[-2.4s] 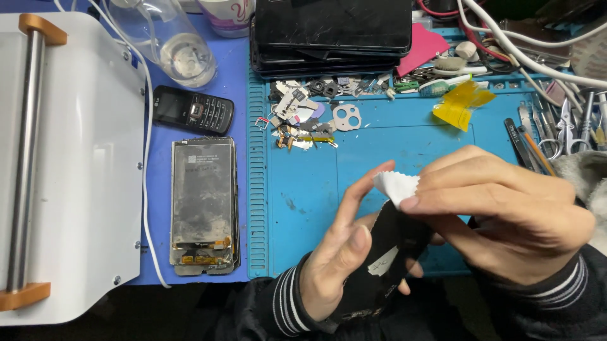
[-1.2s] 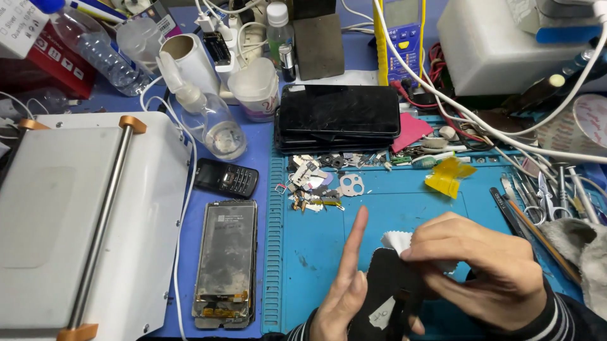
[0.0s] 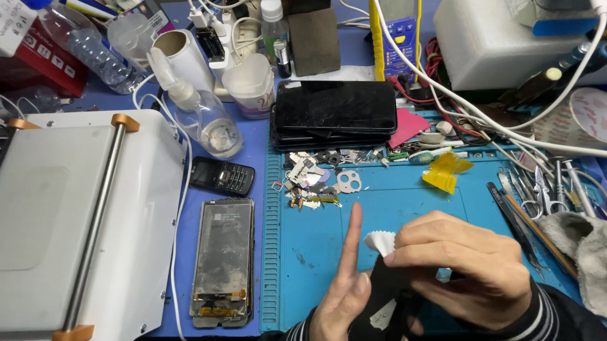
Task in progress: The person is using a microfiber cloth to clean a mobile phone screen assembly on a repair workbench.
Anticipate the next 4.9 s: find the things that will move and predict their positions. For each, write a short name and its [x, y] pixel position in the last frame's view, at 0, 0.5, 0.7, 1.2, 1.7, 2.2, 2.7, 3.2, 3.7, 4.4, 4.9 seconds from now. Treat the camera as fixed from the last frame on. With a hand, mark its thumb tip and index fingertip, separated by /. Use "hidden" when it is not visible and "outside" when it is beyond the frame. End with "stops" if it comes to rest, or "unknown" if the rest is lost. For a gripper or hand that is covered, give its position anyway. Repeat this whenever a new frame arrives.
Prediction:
phone screen assembly with flex cable and white label: [384, 305] [385, 305] [380, 303] [384, 304] [378, 301] [377, 295] [369, 292] [354, 288] [356, 290] [336, 284] [319, 277]
small white microfiber cloth: [383, 243] [409, 238] [416, 240] [403, 240] [394, 236] [413, 223] [401, 223] [390, 235] [384, 223] [376, 271] [376, 289]
left hand: [364, 277]/[356, 212] [369, 270]/[356, 206] [353, 262]/[347, 205] [352, 260]/[347, 204] [346, 258]/[342, 204] [340, 266]/[329, 205] [332, 281]/[336, 214] [315, 270]/[342, 216] [307, 268]/[345, 216] [280, 269]/[335, 235] [258, 265]/[310, 223]
right hand: [403, 282]/[394, 259] [435, 274]/[417, 263] [452, 268]/[434, 254] [434, 261]/[427, 244] [422, 258]/[411, 247] [429, 247]/[447, 227] [410, 256]/[427, 241] [394, 262]/[406, 249] [392, 257]/[408, 241] [386, 303]/[393, 291] [386, 316]/[397, 309]

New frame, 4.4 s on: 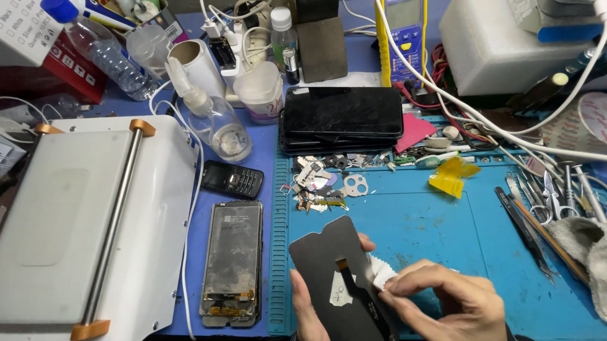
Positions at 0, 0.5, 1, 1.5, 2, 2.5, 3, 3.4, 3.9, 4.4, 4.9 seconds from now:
phone screen assembly with flex cable and white label: [343, 286] [327, 279] [313, 280] [308, 272] [304, 269] [307, 265] [308, 270] [314, 273] [307, 272] stops
small white microfiber cloth: [383, 274] [383, 291] [367, 279] [361, 269] [364, 276] [382, 278] [365, 277] [367, 278] [369, 288] [369, 285] [372, 292]
left hand: [288, 271]/[342, 238] [267, 267]/[318, 226] [255, 275]/[300, 225] [260, 265]/[297, 218] [253, 267]/[294, 221] [256, 259]/[290, 215] [258, 267]/[303, 224] [265, 267]/[305, 223] [260, 268]/[302, 224] [261, 268]/[302, 224] [254, 274]/[296, 229]
right hand: [393, 306]/[400, 294] [394, 319]/[404, 312] [379, 303]/[389, 297] [371, 293]/[382, 280] [377, 300]/[387, 285] [396, 303]/[408, 288] [377, 301]/[387, 287] [380, 303]/[390, 288] [382, 312]/[390, 299] [381, 310]/[390, 295] [387, 321]/[394, 306]

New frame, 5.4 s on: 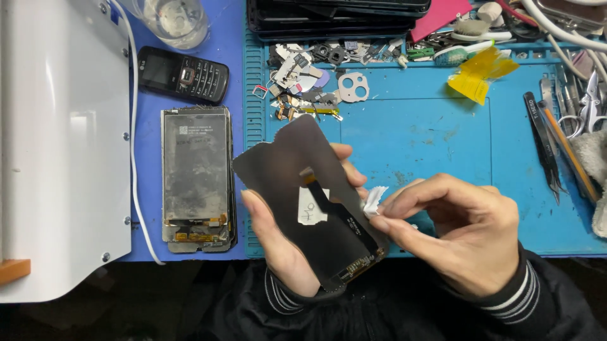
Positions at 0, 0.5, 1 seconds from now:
phone screen assembly with flex cable and white label: [311, 203] [342, 208] [355, 214]
small white microfiber cloth: [376, 201] [391, 168] [449, 147]
left hand: [242, 198]/[310, 141] [287, 202]/[309, 165] [298, 178]/[365, 129]
right hand: [383, 228]/[398, 213] [390, 182]/[414, 168] [471, 151]/[509, 127]

